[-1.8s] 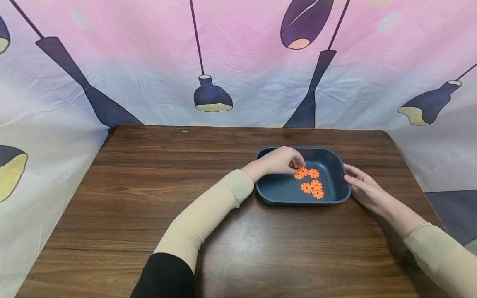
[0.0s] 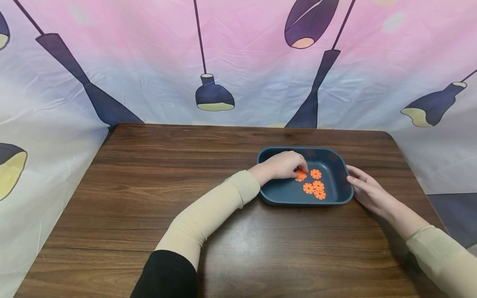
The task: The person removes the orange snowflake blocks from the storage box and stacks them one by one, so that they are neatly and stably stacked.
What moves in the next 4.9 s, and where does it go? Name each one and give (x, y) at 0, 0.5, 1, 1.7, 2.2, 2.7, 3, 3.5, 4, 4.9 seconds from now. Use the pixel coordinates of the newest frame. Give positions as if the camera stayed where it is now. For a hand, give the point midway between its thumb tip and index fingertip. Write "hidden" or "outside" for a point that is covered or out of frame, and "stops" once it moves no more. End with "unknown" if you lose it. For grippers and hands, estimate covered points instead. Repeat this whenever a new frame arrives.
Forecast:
orange snowflake block: (303, 174) (303, 174) (297, 171) (275, 162) (252, 162) (239, 173) (236, 178) stops
left hand: (299, 175) (299, 175) (295, 168) (271, 158) (247, 157) (234, 168) (230, 172) (228, 173) (229, 174) (234, 166)

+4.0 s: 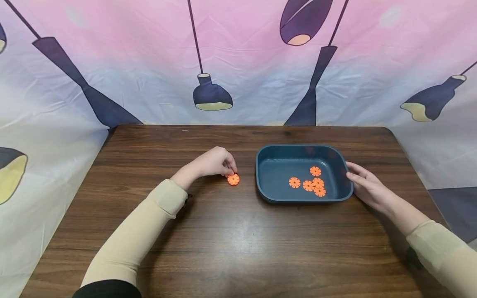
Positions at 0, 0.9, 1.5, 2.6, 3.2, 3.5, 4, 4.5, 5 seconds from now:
orange snowflake block: (294, 182) (294, 182) (294, 182) (294, 182) (294, 182) (296, 183) (295, 182) (294, 182) (291, 173)
left hand: (228, 173) (233, 165) (256, 156) (286, 169) (293, 178) (293, 182) (291, 183) (291, 180) (287, 170)

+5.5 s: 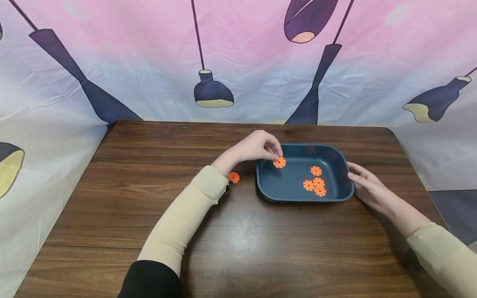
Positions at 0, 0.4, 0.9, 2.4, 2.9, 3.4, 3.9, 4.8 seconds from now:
orange snowflake block: (279, 162) (263, 157) (245, 164) (234, 177) stops
left hand: (274, 159) (257, 153) (239, 159) (228, 171) (227, 172) (233, 164) (254, 155) (290, 166)

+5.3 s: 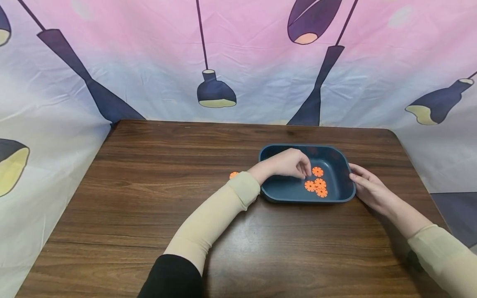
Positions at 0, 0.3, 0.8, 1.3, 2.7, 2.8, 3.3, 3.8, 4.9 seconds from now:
orange snowflake block: (310, 186) (310, 186) (310, 186) (311, 186) (304, 187) (303, 186) (287, 177) (266, 169) (236, 175)
left hand: (302, 176) (303, 180) (307, 184) (308, 187) (302, 183) (300, 182) (283, 173) (262, 164) (231, 170)

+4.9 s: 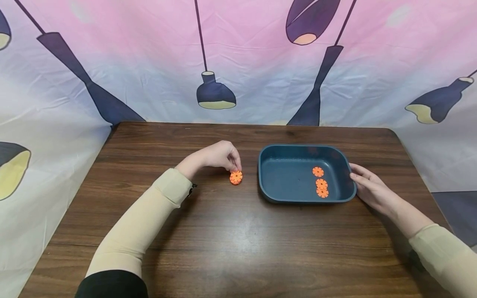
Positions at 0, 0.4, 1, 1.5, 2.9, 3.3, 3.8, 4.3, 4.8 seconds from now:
left hand: (231, 171) (230, 172) (230, 172) (232, 171) (289, 160) (304, 161) (312, 167) (316, 171) (317, 174)

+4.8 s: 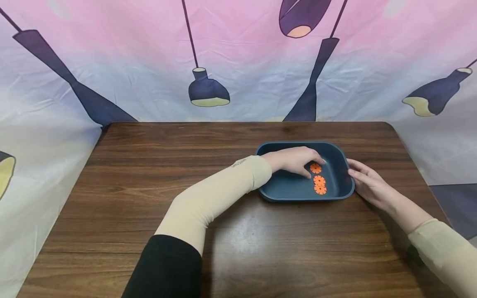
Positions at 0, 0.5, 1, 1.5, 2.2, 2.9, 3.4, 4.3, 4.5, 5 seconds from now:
orange snowflake block: (316, 168) (316, 168) (313, 171) (310, 172) (301, 167) (276, 151) (250, 152) (231, 173) stops
left hand: (314, 171) (313, 172) (310, 174) (308, 174) (299, 168) (276, 149) (248, 149) (226, 168) stops

